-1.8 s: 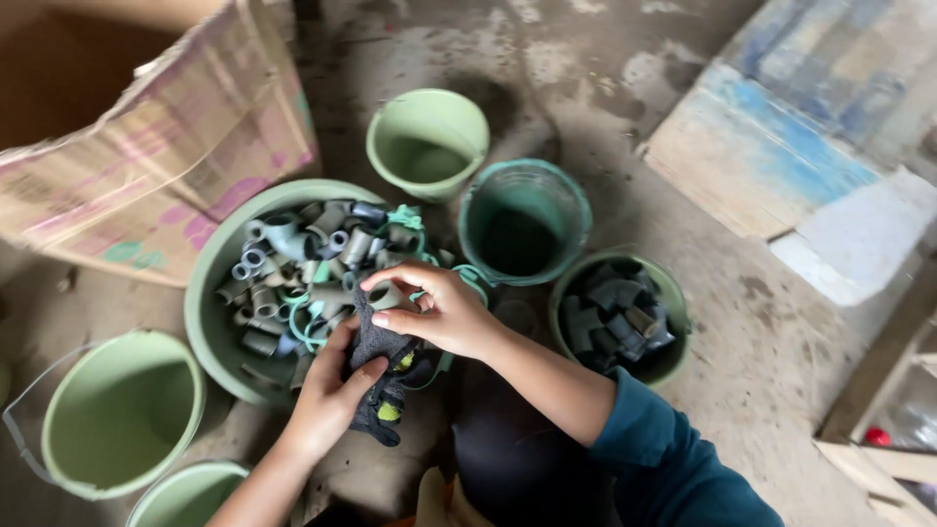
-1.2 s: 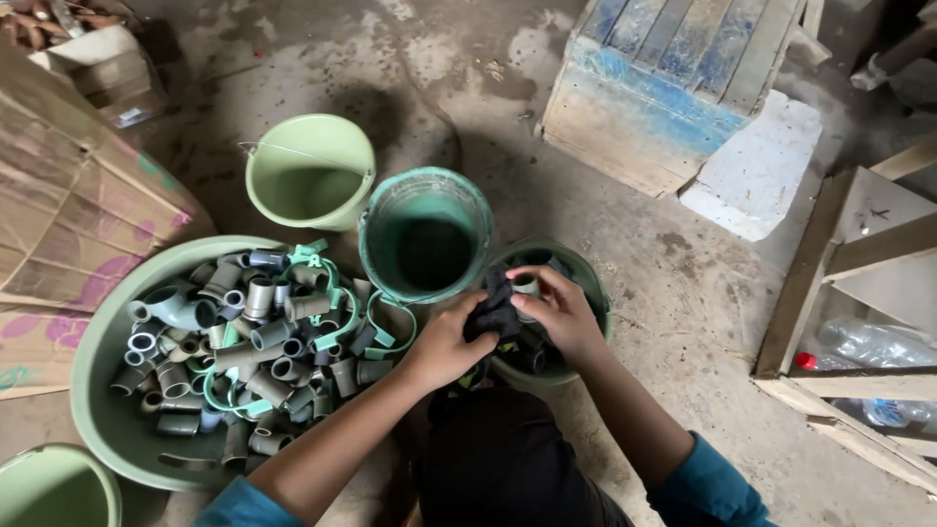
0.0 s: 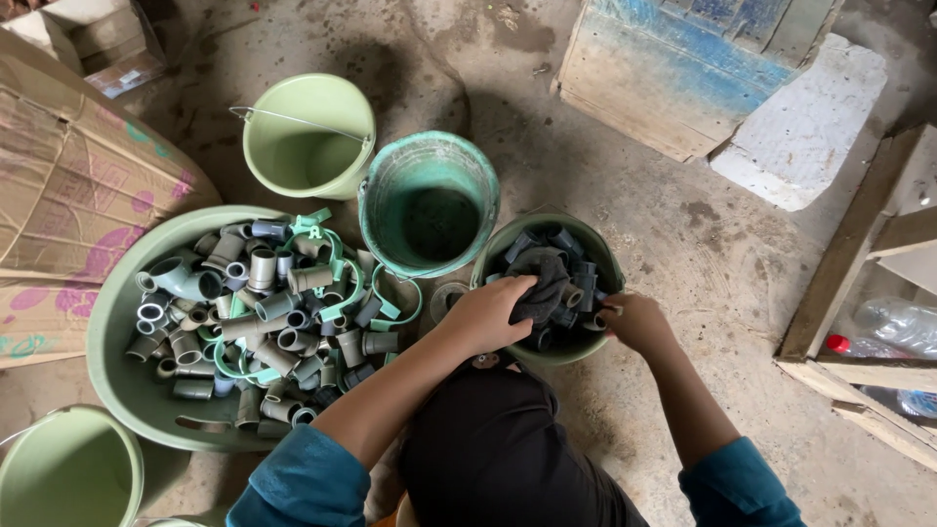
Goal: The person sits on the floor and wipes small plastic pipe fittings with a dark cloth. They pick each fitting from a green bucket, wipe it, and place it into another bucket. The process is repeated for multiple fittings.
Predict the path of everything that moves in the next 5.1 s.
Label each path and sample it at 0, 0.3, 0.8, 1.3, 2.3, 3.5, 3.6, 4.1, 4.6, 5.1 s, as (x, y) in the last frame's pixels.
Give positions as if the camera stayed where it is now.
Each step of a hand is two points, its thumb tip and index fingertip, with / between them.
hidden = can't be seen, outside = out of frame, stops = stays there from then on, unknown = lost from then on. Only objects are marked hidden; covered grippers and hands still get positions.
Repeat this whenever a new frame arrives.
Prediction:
dark gray cloth glove: (542, 285) (535, 291) (286, 318) (160, 415) (199, 389) outside outside (158, 511) (157, 515) (124, 486)
blue pipe fitting: (223, 385) (223, 385) (223, 385) (223, 385) hidden outside outside outside outside outside
left hand: (530, 321)/(536, 278) (518, 326)/(537, 271) (302, 391)/(251, 337) (191, 422)/(171, 412) (200, 380)/(202, 373) outside outside outside outside outside
right hand: (598, 315)/(598, 306) (559, 267)/(567, 246) (287, 331)/(294, 290) (132, 398)/(159, 373) (176, 360)/(203, 351) outside outside (68, 460)/(74, 470) (46, 472)/(95, 459) (35, 427)/(93, 421)

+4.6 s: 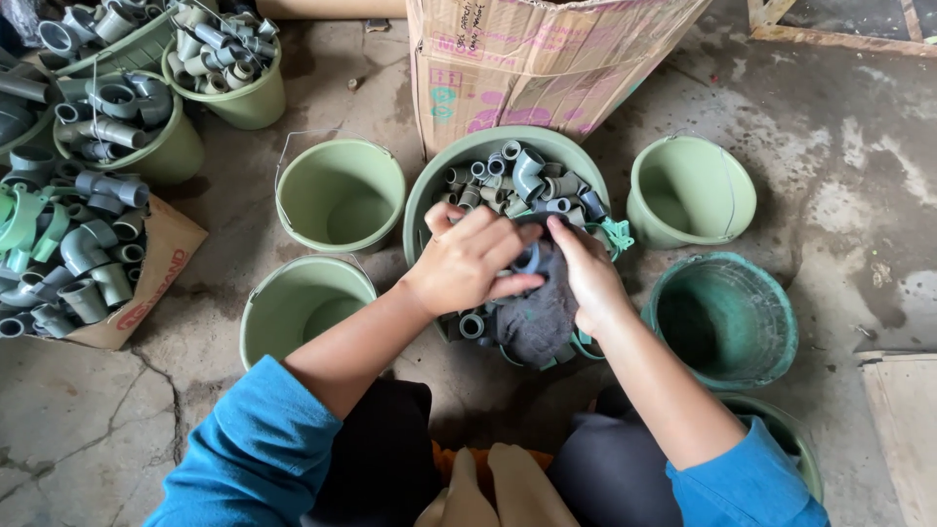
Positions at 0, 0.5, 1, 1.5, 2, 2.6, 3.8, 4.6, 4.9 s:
dark gray cloth glove: (537, 305) (538, 268) (537, 254) (504, 299) (524, 265) (517, 268) (506, 274) (572, 328) (545, 267)
blue pipe fitting: (526, 258) (478, 232) (493, 265) (489, 263) (494, 231) hidden hidden (520, 289) (479, 231)
left hand: (540, 285)/(532, 239) (447, 209)/(485, 211) (525, 276)/(505, 248) (516, 263)/(499, 242) (504, 211)/(482, 211) (496, 231)/(501, 244) (500, 237)/(495, 292) (546, 317)/(537, 268) (513, 255)/(497, 212)
right hand: (557, 224)/(543, 238) (590, 201)/(561, 219) (546, 229)/(563, 186) (507, 305)/(496, 256) (548, 204)/(509, 223) (491, 300)/(502, 264) (486, 303)/(491, 278) (544, 247)/(530, 266) (569, 208)/(554, 216)

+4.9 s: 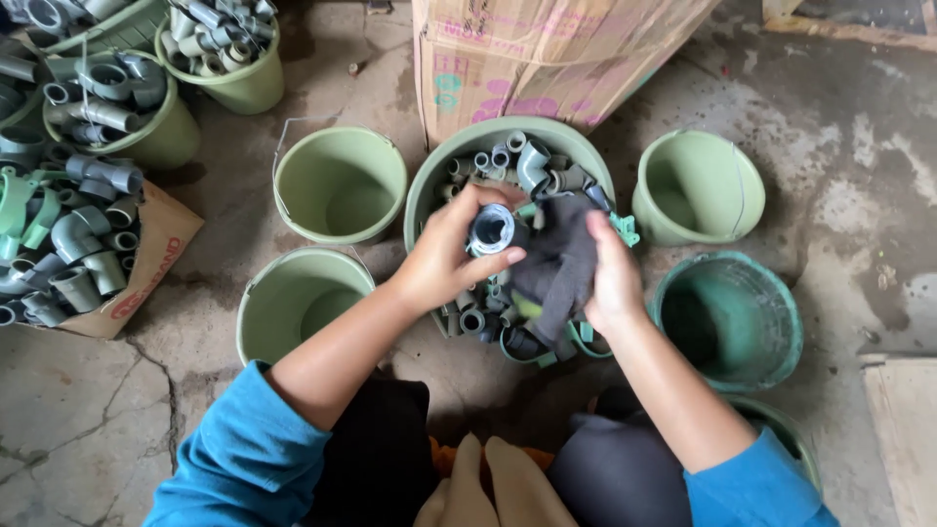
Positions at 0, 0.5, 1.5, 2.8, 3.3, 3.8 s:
dark gray cloth glove: (556, 266) (519, 257) (530, 300) (561, 283) (537, 315) (551, 303)
blue pipe fitting: (492, 230) hidden hidden (491, 240) (503, 246) (508, 265)
left hand: (528, 256)/(511, 210) (537, 301)/(518, 239) (519, 277)/(509, 260) (454, 199)/(491, 218) (499, 260)/(499, 233) (483, 227)/(493, 258)
right hand: (584, 206)/(567, 213) (510, 299)/(507, 241) (528, 228)/(523, 244) (583, 207)/(547, 210) (535, 256)/(538, 261) (529, 302)/(528, 278)

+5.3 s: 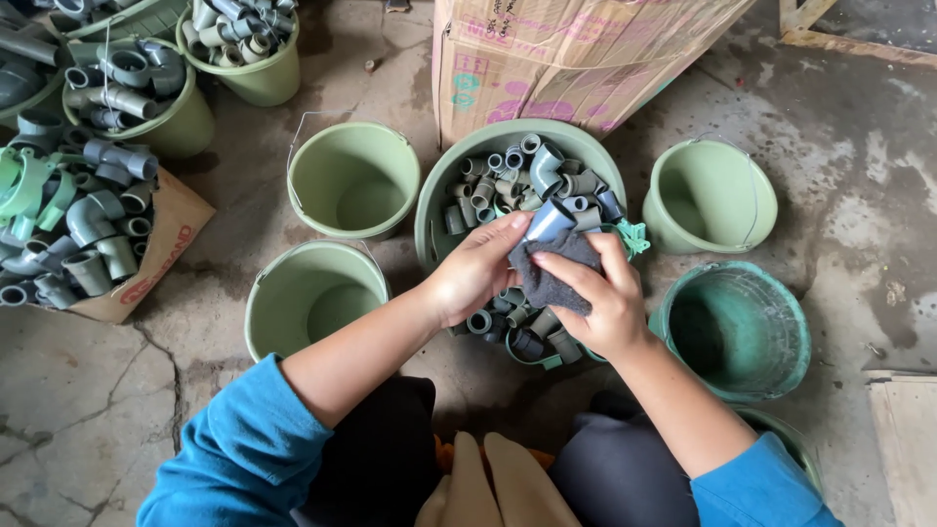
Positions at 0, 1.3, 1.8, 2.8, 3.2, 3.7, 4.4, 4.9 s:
dark gray cloth glove: (556, 272) (572, 305) (588, 289) (582, 325) (559, 252) (596, 317) (573, 294) (586, 279)
blue pipe fitting: (549, 224) (544, 260) (549, 252) (528, 258) (542, 264) (563, 273) (549, 263) (516, 222)
left hand: (525, 214)/(550, 222) (528, 224)/(525, 224) (551, 274)/(554, 225) (512, 228)/(510, 247) (529, 234)/(537, 244) (553, 289)/(558, 249) (572, 291)/(560, 246) (498, 227)/(524, 194)
right hand: (542, 287)/(542, 255) (542, 287)/(560, 274) (565, 265)/(578, 263) (558, 299)/(559, 275) (527, 294)/(553, 237) (583, 229)/(553, 245) (595, 234)/(594, 225) (601, 228)/(603, 222)

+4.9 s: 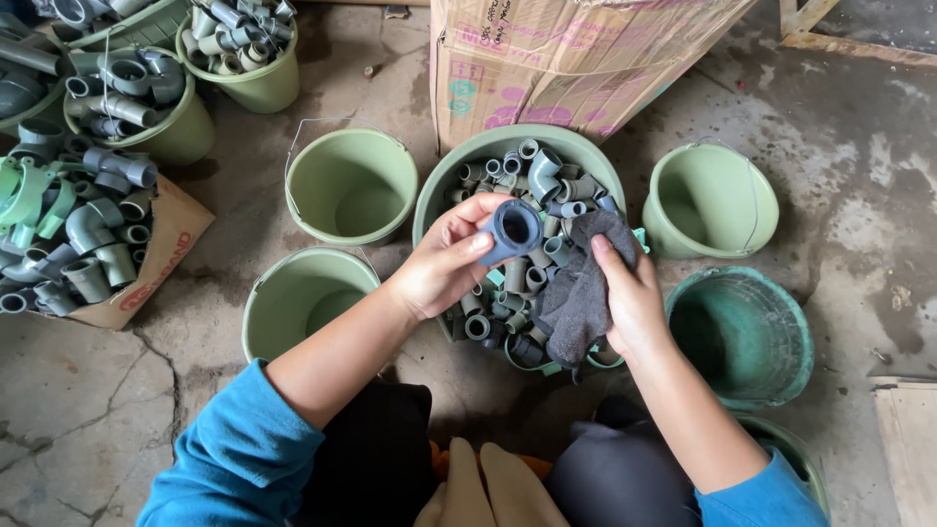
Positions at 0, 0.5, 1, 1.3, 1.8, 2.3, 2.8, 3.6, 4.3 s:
dark gray cloth glove: (583, 287) (565, 279) (549, 296) (531, 307) (543, 315) (714, 425) (812, 521) outside outside
blue pipe fitting: (509, 231) (534, 264) (576, 234) (574, 257) (686, 287) (856, 496) outside outside outside
left hand: (490, 236)/(518, 202) (546, 288)/(546, 238) (576, 315)/(540, 203) (546, 288)/(541, 238) (578, 280)/(559, 244) (774, 413)/(750, 422) outside/(832, 492) outside/(823, 481) outside/(831, 485)
right hand: (597, 236)/(599, 229) (534, 296)/(553, 229) (612, 230)/(552, 222) (605, 241)/(563, 237) (721, 272)/(684, 261) (901, 500)/(846, 459) outside outside outside

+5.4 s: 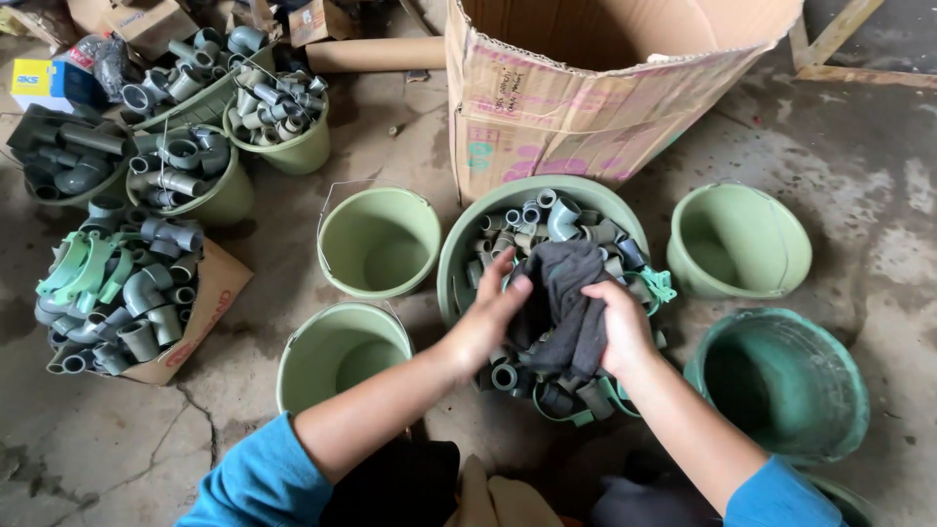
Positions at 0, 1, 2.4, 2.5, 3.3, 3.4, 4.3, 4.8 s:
dark gray cloth glove: (565, 307) (606, 279) (587, 335) (626, 333) (582, 353) (585, 344) (597, 359) (567, 377)
gray-beige pipe fitting: hidden hidden (542, 317) (558, 326) (543, 325) (553, 335) (571, 370) hidden
left hand: (522, 274)/(511, 253) (477, 312)/(473, 313) (514, 289)/(529, 308) (540, 306)/(545, 312) (544, 334)/(552, 303) (561, 358)/(561, 308) (571, 383)/(584, 352) (548, 322)/(564, 379)
right hand: (581, 291)/(582, 280) (642, 263)/(626, 261) (615, 309)/(600, 293) (653, 312)/(639, 296) (573, 334)/(586, 287) (601, 312)/(591, 287) (569, 315)/(582, 313) (533, 392)/(560, 359)

